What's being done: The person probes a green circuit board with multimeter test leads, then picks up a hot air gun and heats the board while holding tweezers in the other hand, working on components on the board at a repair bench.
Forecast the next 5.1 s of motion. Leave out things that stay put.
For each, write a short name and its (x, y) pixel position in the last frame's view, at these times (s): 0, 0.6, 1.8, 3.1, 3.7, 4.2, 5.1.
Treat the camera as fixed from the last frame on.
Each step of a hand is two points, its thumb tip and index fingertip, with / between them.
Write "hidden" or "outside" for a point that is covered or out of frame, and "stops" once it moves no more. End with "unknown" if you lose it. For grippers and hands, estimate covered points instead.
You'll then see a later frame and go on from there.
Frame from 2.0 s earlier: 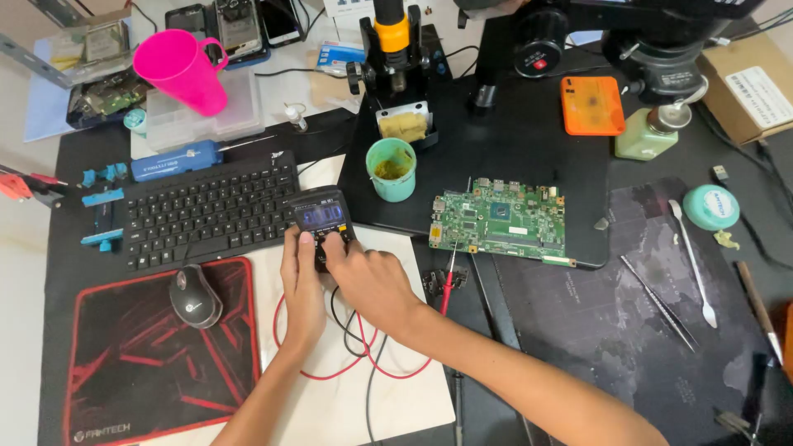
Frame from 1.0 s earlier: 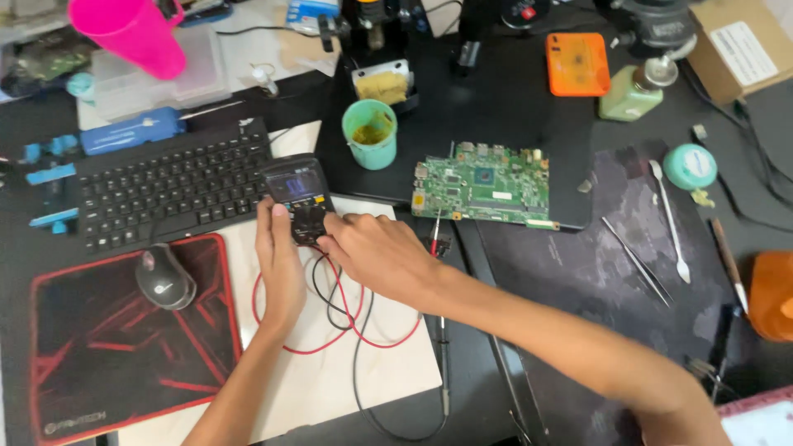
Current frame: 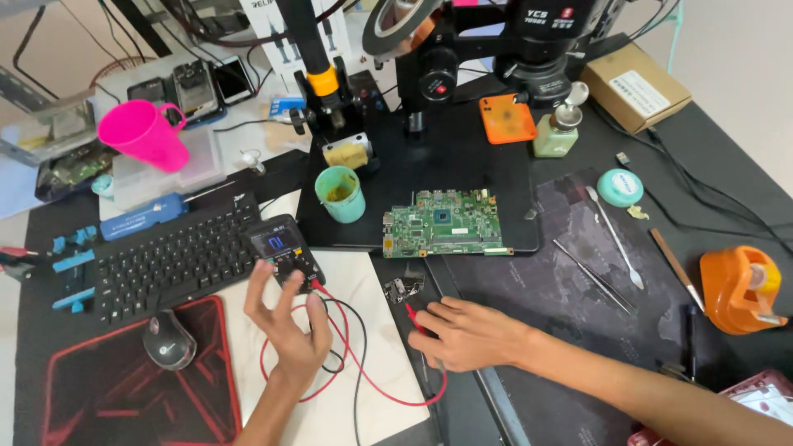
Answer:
red test probe with lead: (415, 320) (448, 310) (299, 262) (408, 250) (391, 247) (325, 232) (244, 199)
black test probe with lead: (432, 409) (432, 409) (441, 443) (500, 318) (509, 310) (514, 299) (524, 297)
left hand: (311, 293)/(295, 274) (412, 359)/(429, 342) (331, 282)/(324, 275) (423, 262)/(432, 257) (419, 258)/(427, 249) (373, 250)/(390, 238) (289, 242)/(288, 214)
right hand: (431, 354)/(426, 338) (456, 338)/(452, 326) (453, 415)/(440, 407) (478, 290)/(467, 274) (476, 281)/(466, 265) stops

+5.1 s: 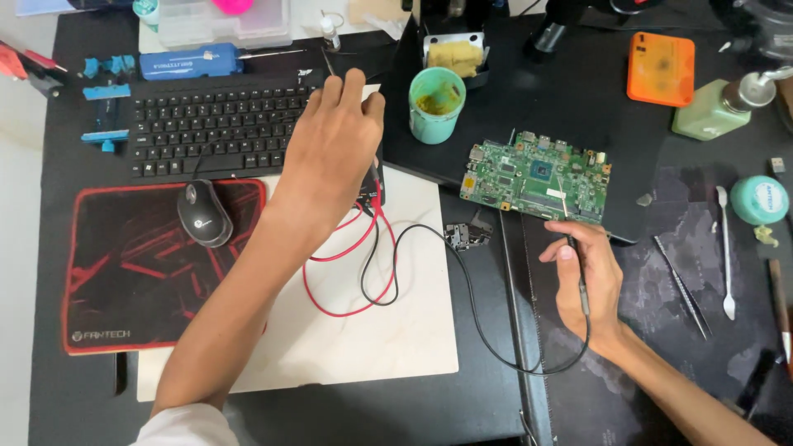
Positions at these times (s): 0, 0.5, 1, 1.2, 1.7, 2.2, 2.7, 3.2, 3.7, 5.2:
red test probe with lead: (332, 74) (487, 266) (505, 253) (537, 211) (573, 173) stops
black test probe with lead: (579, 268) (573, 285) (591, 282) (661, 244) (712, 213) (708, 212) (701, 216) (696, 218) (695, 225) (689, 221)
left hand: (357, 146)/(365, 109) (464, 272)/(497, 278) (519, 279)/(529, 284) (565, 222)/(593, 203) (603, 175)/(611, 168) (597, 182)/(601, 174) stops
right hand: (565, 245)/(559, 226) (557, 269)/(556, 251) (572, 262)/(572, 238) (647, 220)/(664, 193) (668, 198)/(660, 194) (660, 198)/(656, 193) (658, 199)/(640, 200) (655, 197)/(641, 198) (653, 203)/(643, 203) (648, 202)/(636, 202)

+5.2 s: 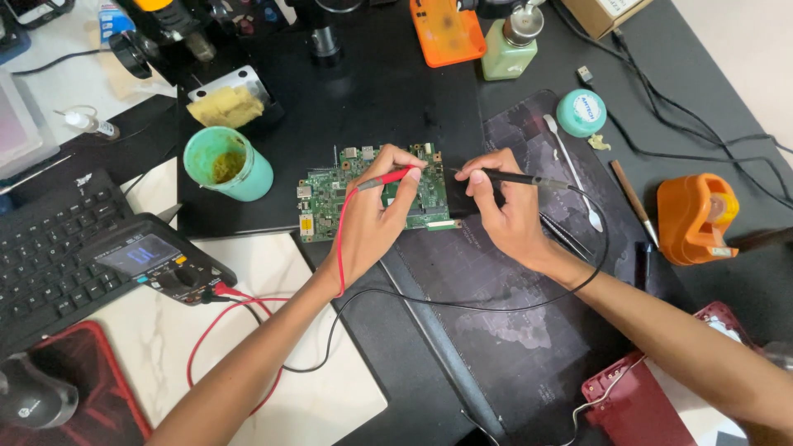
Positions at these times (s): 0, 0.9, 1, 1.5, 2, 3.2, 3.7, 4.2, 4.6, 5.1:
black digital multimeter: (159, 260) (159, 260) (159, 260) (159, 260) (159, 260) (159, 260) (159, 260) (159, 260) (159, 260) (142, 266)
red test probe with lead: (390, 177) (368, 196) (369, 195) (373, 196) (375, 193) (390, 228) (376, 266) (312, 269) (357, 189) (308, 274)
black test probe with lead: (514, 177) (496, 194) (493, 193) (491, 195) (490, 198) (488, 249) (396, 307) (310, 290) (379, 210) (312, 268)
left hand: (413, 172)/(415, 168) (386, 191)/(385, 181) (387, 191)/(386, 180) (392, 189)/(392, 179) (388, 190)/(387, 181) (400, 249)/(405, 229) (315, 356)/(341, 355) outside/(242, 386) (47, 349)/(79, 343) (40, 242)/(56, 227)
right hand: (475, 172)/(467, 174) (458, 187)/(454, 178) (456, 187)/(452, 179) (455, 188)/(450, 179) (453, 188)/(447, 180) (459, 231)/(455, 236) (364, 300)/(378, 294) (299, 324)/(298, 296) (340, 241)/(330, 200) (312, 311)/(282, 245)

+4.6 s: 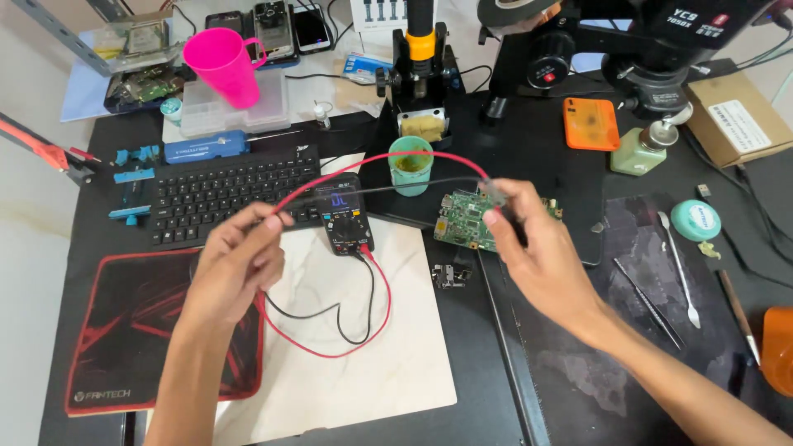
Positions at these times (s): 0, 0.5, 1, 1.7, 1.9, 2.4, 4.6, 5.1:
black digital multimeter: (343, 214) (322, 213) (344, 210) (318, 216) stops
red test probe with lead: (498, 198) (417, 268) (413, 272) (397, 296) stops
black test probe with lead: (511, 217) (422, 263) (421, 270) (407, 293) stops
left hand: (284, 225)/(297, 232) (285, 174)/(291, 171) (321, 182)/(335, 193) (332, 204)/(318, 199) (398, 216)/(365, 165) (655, 332)/(689, 289) (732, 358)/(732, 334) (485, 265)/(497, 194)
right hand: (490, 216)/(490, 189) (425, 287)/(421, 229) (425, 297)/(421, 239) (440, 325)/(439, 255) (519, 357)/(500, 303) outside unknown

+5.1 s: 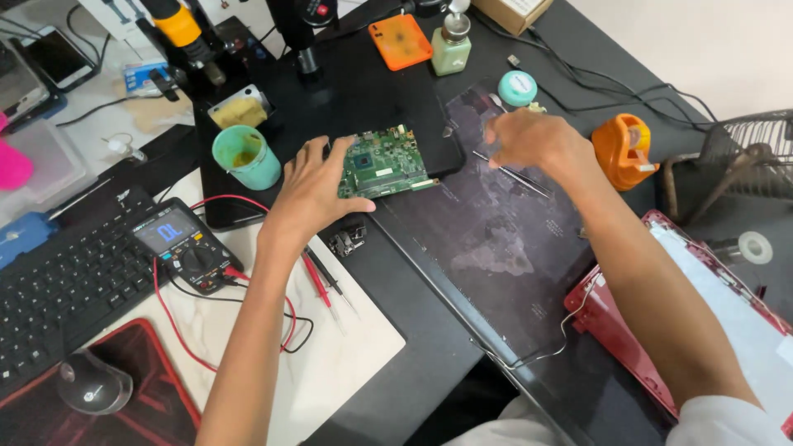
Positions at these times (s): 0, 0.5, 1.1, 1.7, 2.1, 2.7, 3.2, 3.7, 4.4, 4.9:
metal tweezers: (513, 175) (514, 188) (468, 76) (399, 27) (362, 35) (321, 91) (300, 106) (296, 107) (309, 90) (386, 25)
teal jar of flux: (247, 157) (247, 157) (250, 159) (242, 150) (241, 126) (253, 117) (253, 120) (255, 122) (250, 115) (238, 137)
left hand: (371, 211)/(348, 139) (305, 176)/(264, 117) (266, 166)/(193, 115) (264, 165)/(215, 131) (259, 145)/(210, 88) (271, 142)/(209, 73) (273, 142)/(208, 73) (277, 141)/(211, 70) (271, 139)/(207, 67) (261, 157)/(216, 109)
right hand: (492, 159)/(494, 137) (502, 183)/(505, 169) (469, 86)/(463, 74) (403, 30)/(395, 19) (361, 44)/(363, 15) (313, 98)/(318, 77) (290, 115)/(299, 99) (286, 119)/(293, 104) (307, 105)/(317, 89) (393, 31)/(409, 11)

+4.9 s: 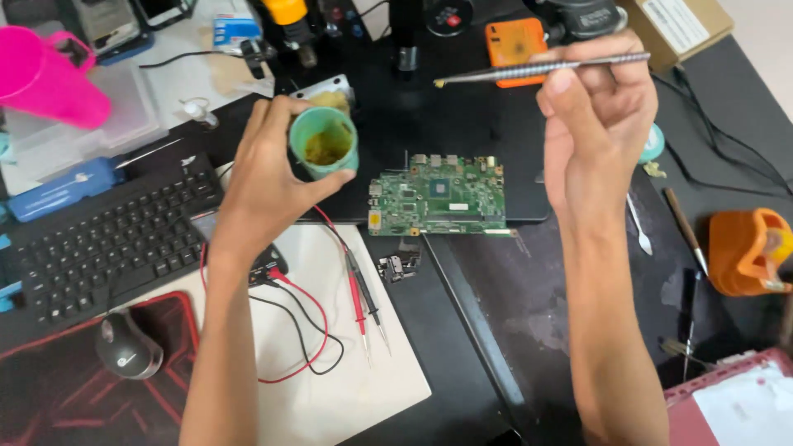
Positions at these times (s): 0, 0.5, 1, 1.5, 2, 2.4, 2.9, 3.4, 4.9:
metal tweezers: (543, 68) (578, 84) (563, 169) (561, 179) (568, 185) stops
teal jar of flux: (325, 142) (319, 148) (308, 159) stops
black and orange hot air gun: (286, 10) (286, 10) (286, 10) outside outside outside (487, 57) (454, 63) (452, 75)
left hand: (345, 174)/(312, 115) (333, 180)/(297, 118) (307, 73)/(244, 20) outside outside outside (461, 67)/(405, 19) (466, 84)/(451, 54) (478, 99)/(464, 64)
right hand: (550, 79)/(579, 58) (590, 98)/(607, 83) (569, 172)/(583, 161) (565, 187)/(577, 176) (567, 191)/(577, 183) (569, 192)/(581, 183) (577, 190)/(589, 184) (568, 188)/(581, 181) (567, 191)/(580, 186)

